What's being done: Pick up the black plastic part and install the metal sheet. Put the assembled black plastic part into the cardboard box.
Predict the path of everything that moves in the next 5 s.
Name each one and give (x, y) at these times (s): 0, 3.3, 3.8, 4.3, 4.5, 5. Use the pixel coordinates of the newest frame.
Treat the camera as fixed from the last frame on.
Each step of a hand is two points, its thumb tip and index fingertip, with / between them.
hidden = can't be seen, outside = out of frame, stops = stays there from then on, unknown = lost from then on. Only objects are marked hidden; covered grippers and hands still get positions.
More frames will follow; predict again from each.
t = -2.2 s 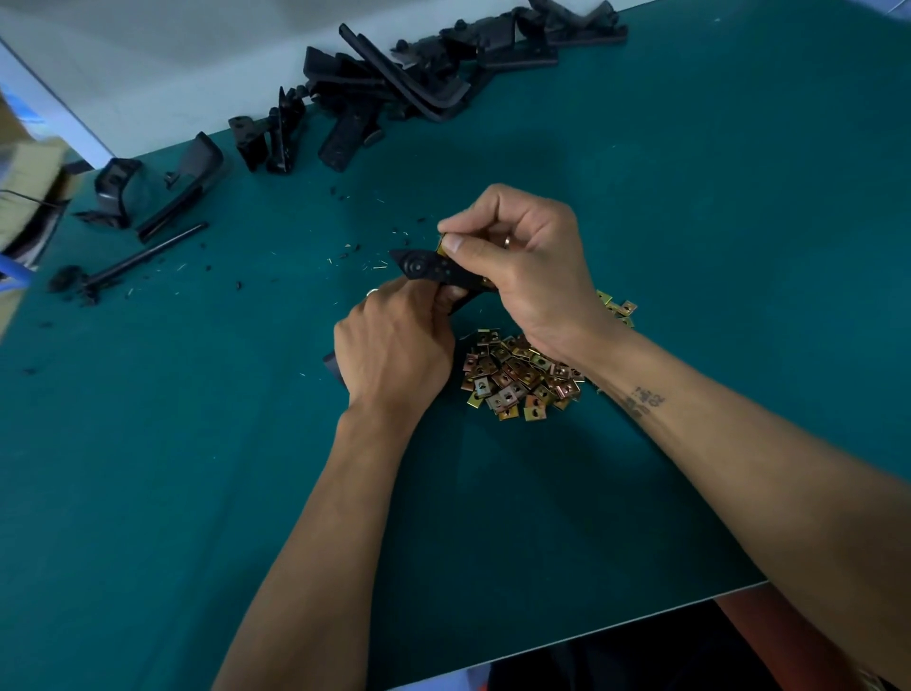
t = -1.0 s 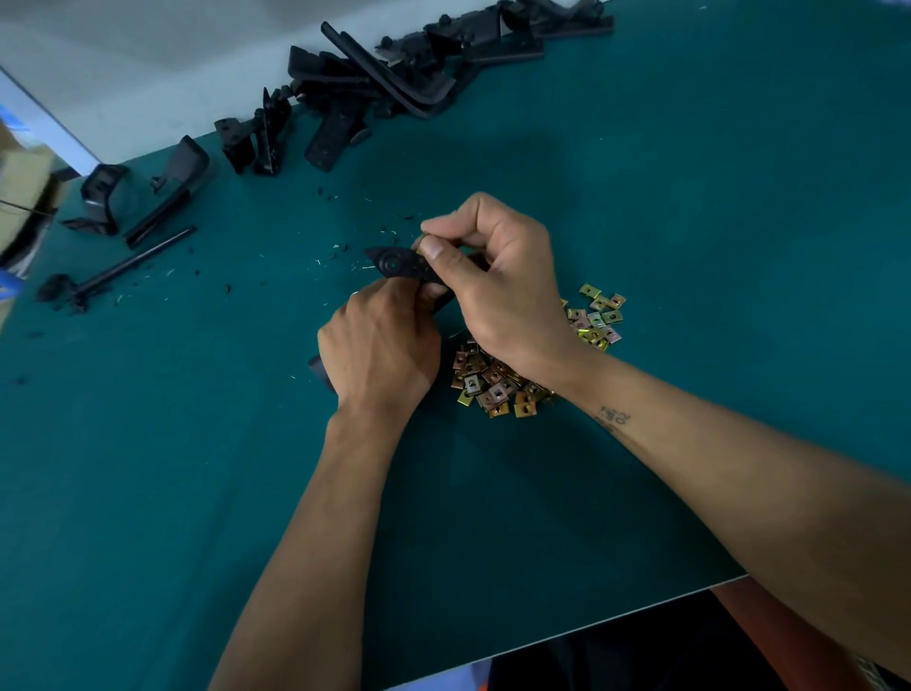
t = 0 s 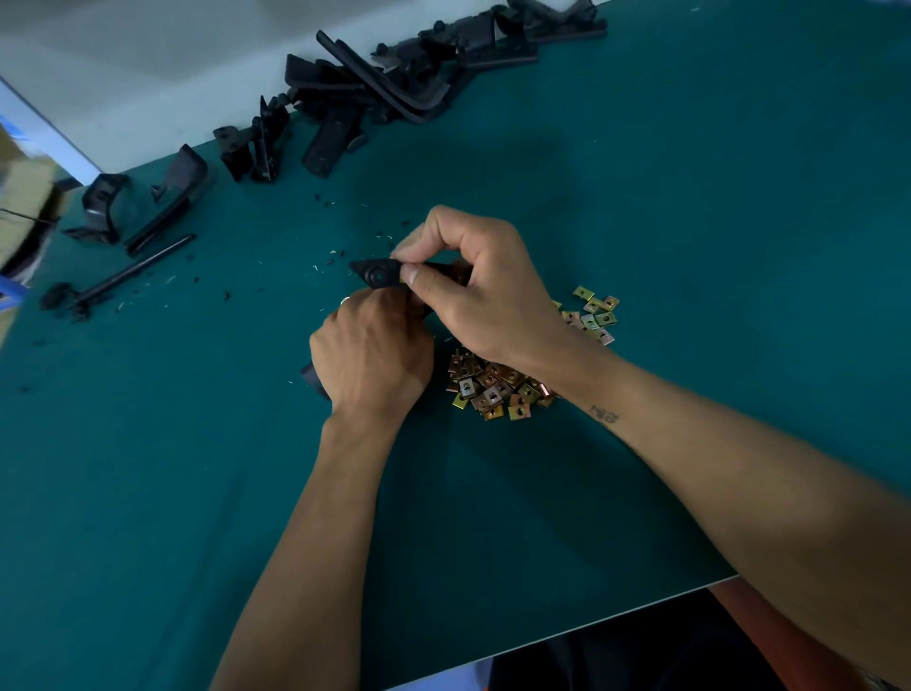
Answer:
black plastic part: (495, 57) (495, 57) (495, 57) outside (495, 154) (436, 287)
left hand: (403, 308)/(401, 326) (363, 251)/(355, 275) (346, 239)/(343, 281) (348, 237)/(363, 262) (308, 217)/(352, 214) (439, 247)/(460, 248)

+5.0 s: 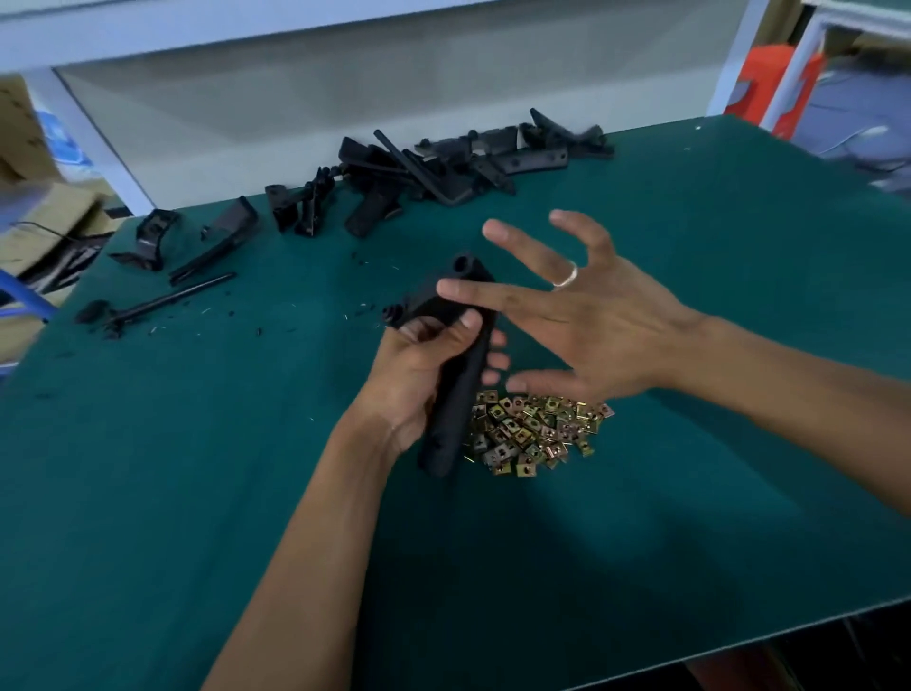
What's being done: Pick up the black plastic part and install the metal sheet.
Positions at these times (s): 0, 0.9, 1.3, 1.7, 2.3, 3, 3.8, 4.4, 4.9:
black plastic part: (458, 349) (436, 318) (445, 323) (453, 332) (457, 334) (458, 336) (459, 335) (457, 335) (446, 327)
brass metal clip: hidden hidden hidden (515, 292) (507, 293) (516, 286) hidden hidden (479, 324)
left hand: (473, 316)/(489, 319) (449, 329)/(426, 350) (457, 334)/(435, 356) (461, 342)/(442, 359) (467, 345)/(444, 361) (467, 344)/(444, 361) (471, 344)/(447, 365) (470, 343)/(448, 363) (457, 335)/(437, 358)
right hand: (506, 368)/(481, 290) (469, 397)/(478, 395) (497, 331)/(494, 322) (517, 302)/(507, 283) (510, 303)/(507, 288) (525, 290)/(513, 283) (493, 321)/(505, 318) (501, 324)/(509, 327) (503, 317)/(491, 323)

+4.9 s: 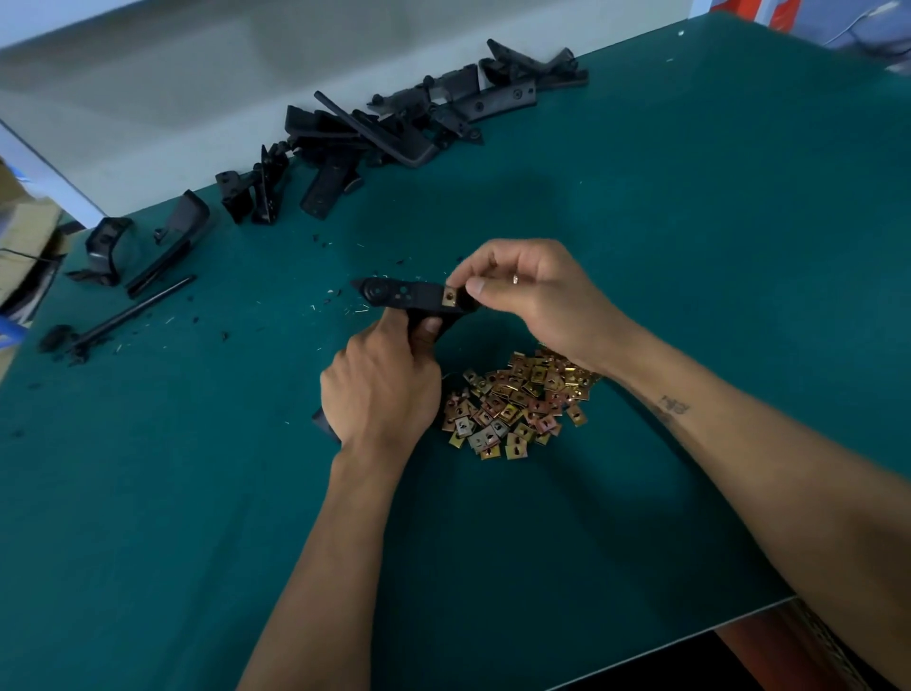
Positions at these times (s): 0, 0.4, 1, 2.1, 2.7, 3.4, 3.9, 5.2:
black plastic part: (419, 303) (401, 294) (417, 301) (420, 302) (418, 301) (381, 296) (389, 284) (394, 293)
brass metal clip: (450, 296) (430, 282) (447, 293) (446, 292) (449, 293) (401, 272) hidden hidden
brass metal clip: hidden hidden hidden hidden hidden (477, 327) (464, 279) (456, 319)
left hand: (427, 312)/(409, 340) (411, 302)/(393, 335) (429, 314)/(408, 340) (429, 317)/(407, 343) (431, 318)/(410, 344) (429, 299)/(388, 327) (450, 290)/(452, 308) (453, 319)/(455, 330)
right hand: (472, 286)/(460, 294) (476, 368)/(467, 355) (512, 370)/(486, 369) (497, 386)/(486, 380) (483, 353)/(477, 351) (477, 340)/(478, 330) (451, 306)/(464, 278) (456, 339)/(449, 314)

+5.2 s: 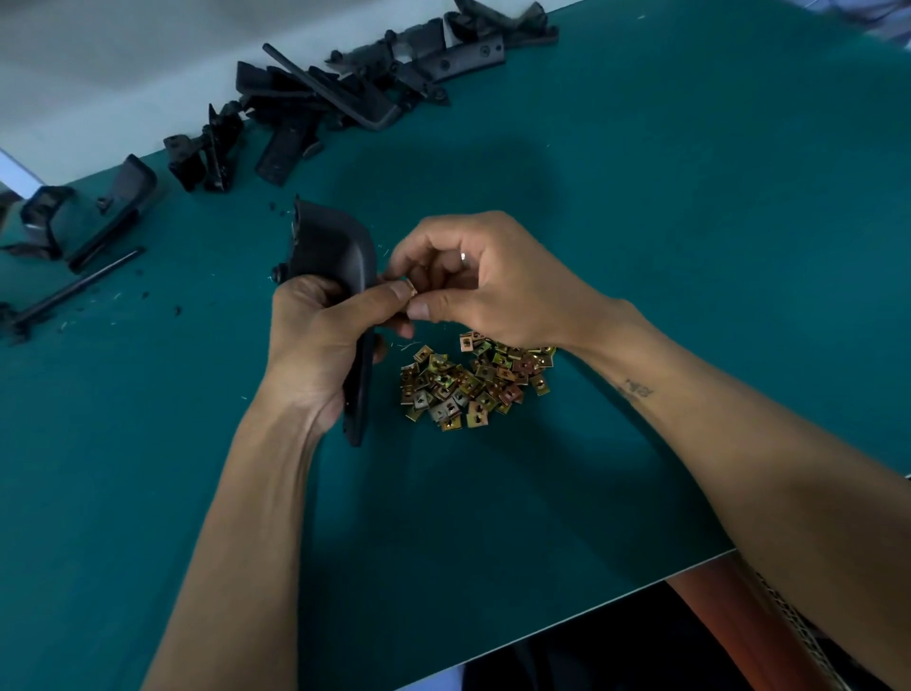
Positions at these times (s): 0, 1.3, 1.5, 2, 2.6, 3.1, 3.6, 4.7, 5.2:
black plastic part: (342, 259) (311, 254) (302, 250) (316, 252) (362, 277) (337, 245) (338, 240) (388, 271) (395, 289)
brass metal clip: hidden hidden hidden hidden (356, 243) (276, 218) (280, 217) (378, 238) (421, 275)
brass metal clip: (410, 286) (394, 269) (388, 264) (398, 262) (423, 269) (418, 259) (411, 248) (446, 228) (455, 266)
left hand: (407, 287)/(409, 298) (382, 271)/(386, 291) (382, 274)/(375, 292) (390, 251)/(395, 281) (429, 269)/(416, 278) (395, 248)/(406, 268) (401, 242)/(412, 260) (430, 288)/(420, 314) (439, 303)/(399, 311)
right hand: (410, 307)/(403, 282) (390, 287)/(396, 264) (390, 279)/(391, 244) (399, 269)/(395, 260) (436, 280)/(430, 273) (404, 262)/(410, 264) (406, 257)/(411, 258) (449, 239)/(455, 229) (457, 255)/(451, 255)

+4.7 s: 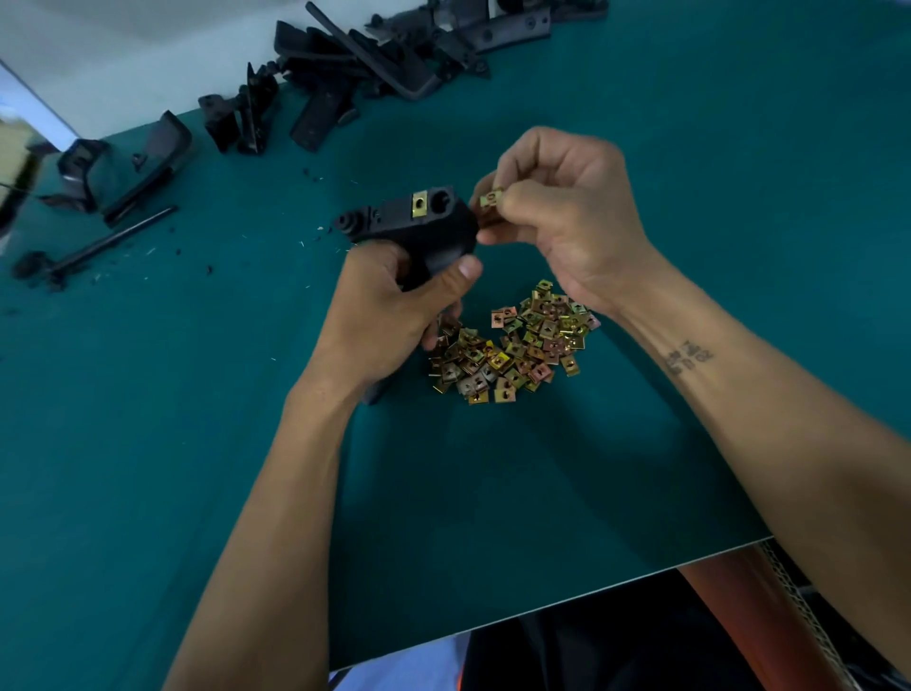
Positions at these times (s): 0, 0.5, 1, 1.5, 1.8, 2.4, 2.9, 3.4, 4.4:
black plastic part: (427, 239) (431, 259) (432, 272) (419, 261) (386, 238) (400, 255) (402, 263) (399, 256) (432, 250)
brass metal clip: (420, 204) (458, 246) (467, 269) (452, 256) (405, 219) (433, 243) (439, 260) (434, 251) (463, 243)
brass metal clip: (491, 198) (494, 239) hidden hidden hidden hidden hidden hidden (498, 188)
left hand: (468, 259)/(456, 285) (476, 275)/(431, 283) (481, 283)/(428, 289) (465, 274)/(428, 265) (447, 235)/(411, 269) (445, 236)/(430, 243) (441, 244)/(429, 246) (445, 250)/(424, 245) (458, 262)/(417, 294)
right hand: (493, 209)/(501, 199) (497, 228)/(491, 227) (479, 247)/(442, 266) (476, 234)/(458, 221) (477, 212)/(464, 207) (460, 230)/(457, 222) (441, 242)/(448, 242) (473, 230)/(456, 212) (507, 199)/(481, 188)

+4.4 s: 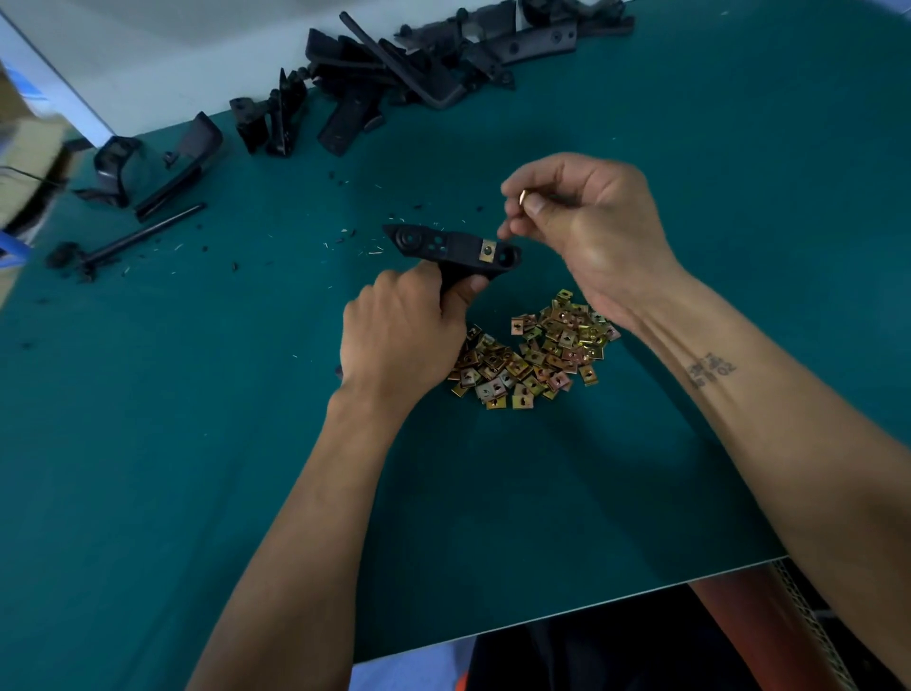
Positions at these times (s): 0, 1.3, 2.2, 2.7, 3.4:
black plastic part: (455, 256) (462, 263) (443, 265) (435, 265) (421, 230)
brass metal clip: (524, 198) (464, 227) (461, 233) (446, 256) (450, 207)
left hand: (481, 270)/(439, 299) (493, 278)/(450, 306) (475, 277)/(439, 315) (463, 281)/(436, 308) (440, 236)/(400, 259)
right hand: (532, 209)/(508, 198) (471, 230)/(464, 218) (458, 245)/(456, 223) (453, 261)/(449, 253) (486, 201)/(480, 164)

